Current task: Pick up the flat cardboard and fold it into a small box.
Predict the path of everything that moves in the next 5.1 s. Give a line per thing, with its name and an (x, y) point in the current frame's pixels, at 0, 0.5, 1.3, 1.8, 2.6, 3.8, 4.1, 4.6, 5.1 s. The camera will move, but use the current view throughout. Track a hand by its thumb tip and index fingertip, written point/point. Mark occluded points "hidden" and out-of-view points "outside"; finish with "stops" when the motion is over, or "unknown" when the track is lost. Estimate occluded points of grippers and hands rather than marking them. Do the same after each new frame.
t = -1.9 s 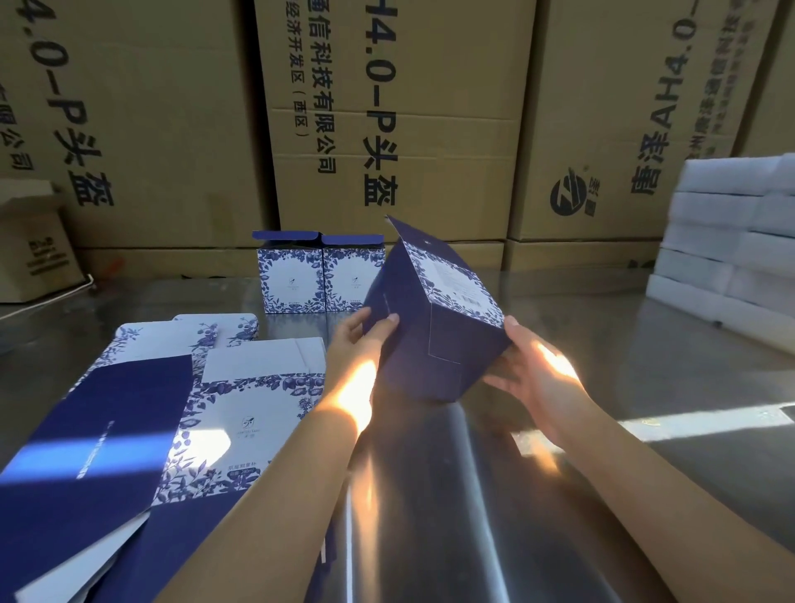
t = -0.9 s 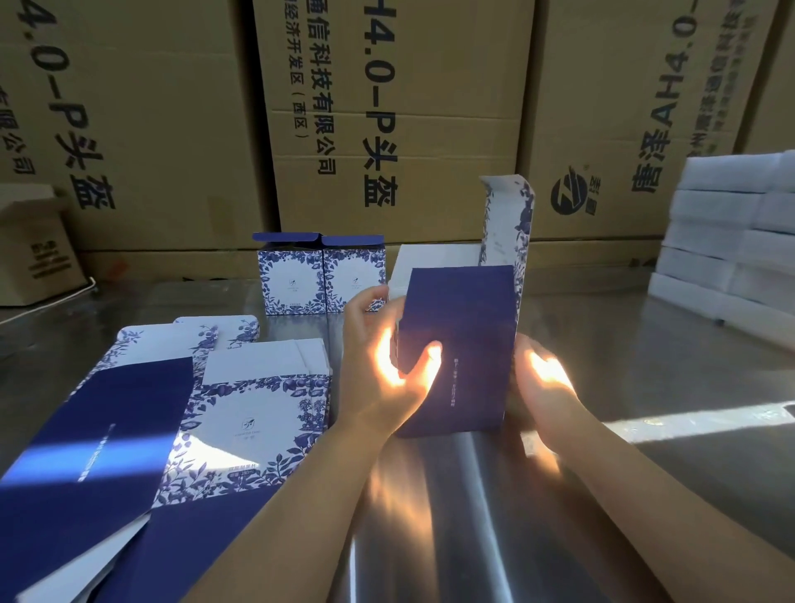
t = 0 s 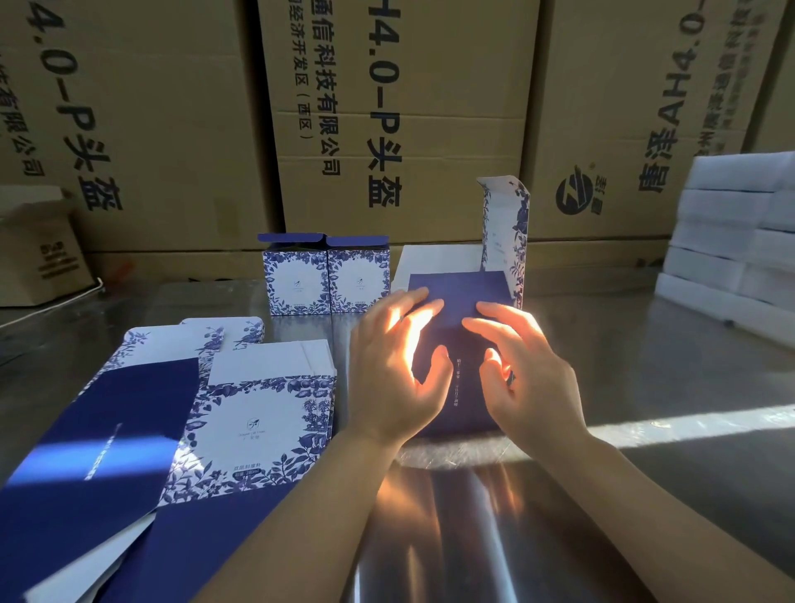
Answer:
left hand: (439, 339)/(435, 299) (435, 328)/(440, 317) (443, 331)/(443, 330) (448, 332)/(444, 333) (445, 331)/(445, 332) (419, 328)/(427, 327) (417, 328)/(425, 327) stops
right hand: (488, 358)/(463, 325) (487, 343)/(473, 317) (477, 328)/(469, 328) (471, 333)/(467, 329) (493, 332)/(484, 329) (503, 332)/(496, 328) (511, 333)/(502, 328) stops

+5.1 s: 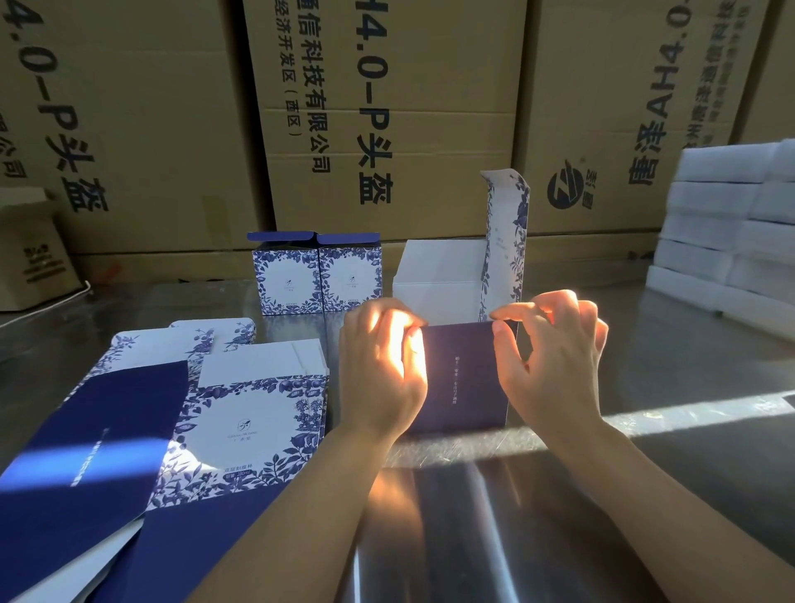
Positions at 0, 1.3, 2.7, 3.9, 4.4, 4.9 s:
blue and white floral cardboard box: (455, 346) (451, 345) (472, 338) (462, 347) (469, 346) (459, 352)
left hand: (403, 324)/(413, 323) (398, 320)/(402, 327) (386, 307)/(363, 275) (425, 332)/(440, 312) (444, 356)/(462, 310) (408, 330)/(410, 305)
right hand: (506, 322)/(498, 318) (519, 316)/(503, 321) (541, 285)/(516, 288) (515, 309)/(521, 283) (474, 342)/(462, 325) (500, 329)/(491, 306)

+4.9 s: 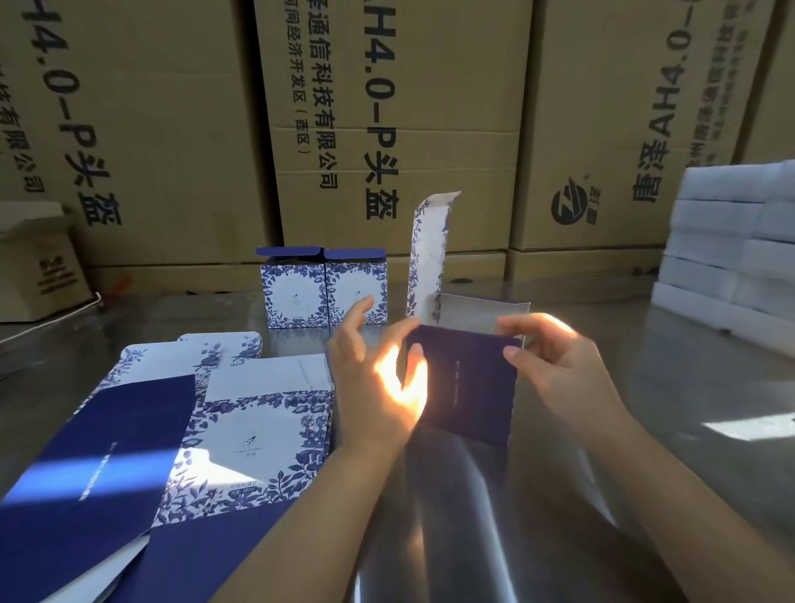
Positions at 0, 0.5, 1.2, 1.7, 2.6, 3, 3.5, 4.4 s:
left hand: (413, 347)/(416, 322) (421, 344)/(421, 338) (446, 346)/(439, 342) (450, 349)/(446, 345) (426, 341)/(428, 335) (424, 341)/(425, 338) (402, 338)/(409, 336) (394, 340)/(401, 333)
right hand: (504, 348)/(495, 325) (510, 341)/(495, 343) (488, 344)/(476, 345) (479, 349)/(468, 348) (497, 348)/(488, 344) (494, 348)/(486, 347) (500, 346)/(495, 338) (500, 346)/(501, 348)

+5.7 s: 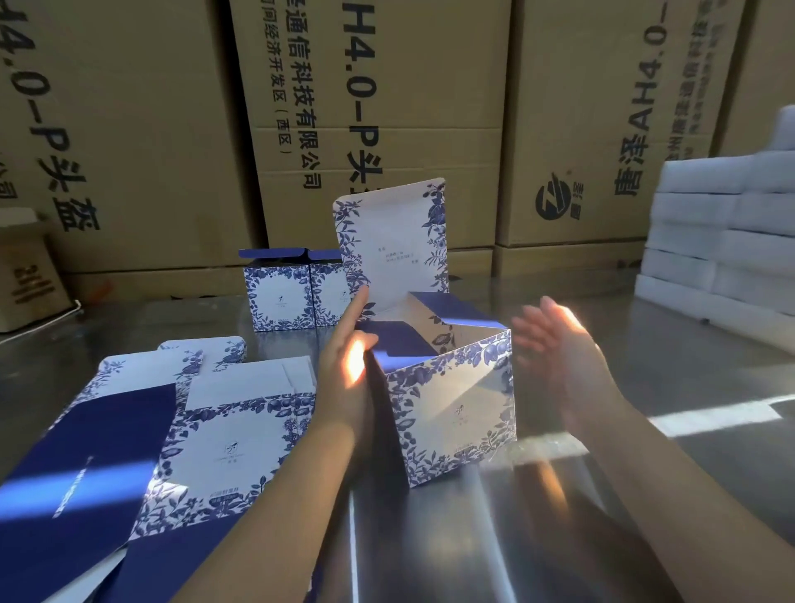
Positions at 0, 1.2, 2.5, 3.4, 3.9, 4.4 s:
blue and white floral cardboard box: (437, 379) (458, 396) (459, 406) (455, 402) (449, 384) (446, 385)
left hand: (366, 331)/(368, 282) (398, 344)/(393, 303) (402, 343)/(407, 310) (447, 379)/(437, 356) (445, 355)/(447, 343) (448, 347)/(454, 339)
right hand: (535, 301)/(515, 308) (495, 322)/(480, 310) (488, 326)/(475, 307) (458, 391)/(463, 321) (456, 357)/(454, 336) (457, 350)/(452, 341)

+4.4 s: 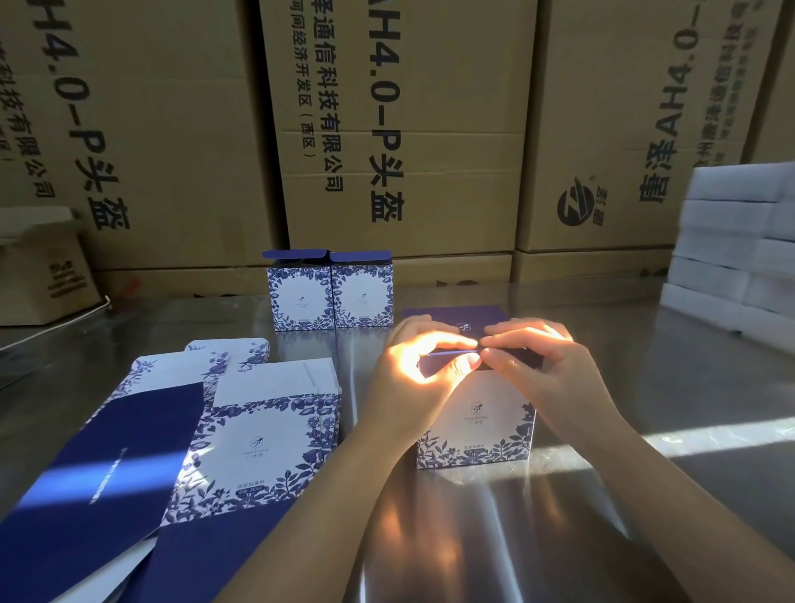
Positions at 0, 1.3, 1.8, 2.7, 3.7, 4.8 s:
blue and white floral cardboard box: (472, 390) (474, 390) (472, 388) (469, 377) (468, 376) (462, 259)
left hand: (474, 352)/(481, 344) (471, 355)/(475, 343) (452, 357)/(456, 353) (431, 352)/(436, 334) (445, 351)/(452, 339) (401, 245)/(440, 224)
right hand: (483, 356)/(479, 346) (491, 359)/(489, 340) (505, 356)/(505, 344) (514, 348)/(511, 337) (499, 355)/(496, 338) (490, 250)/(490, 230)

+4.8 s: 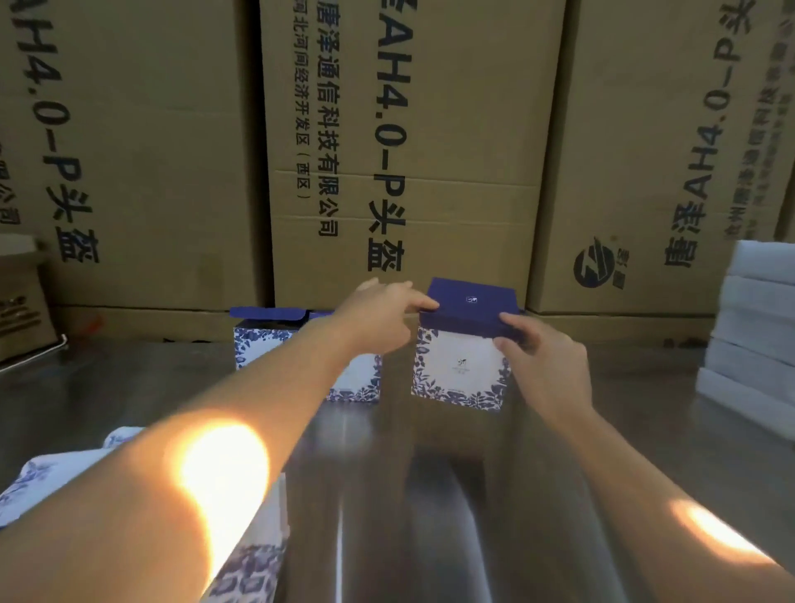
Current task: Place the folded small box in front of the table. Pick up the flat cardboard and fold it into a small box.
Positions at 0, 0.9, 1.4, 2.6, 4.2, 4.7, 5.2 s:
blue and white floral cardboard box: (465, 344) (406, 357) stops
flat blue and white floral cardboard: (112, 553) (112, 553) (112, 553) (143, 577) (448, 443) (443, 465) (404, 471)
left hand: (389, 322)/(439, 297) (354, 324)/(386, 323) (377, 348)/(379, 302) (208, 548)/(240, 541) (326, 525)/(340, 509) (367, 566)/(417, 556) (376, 575)/outside
right hand: (499, 336)/(500, 309) (437, 342)/(436, 325) (446, 361)/(456, 305) outside unknown

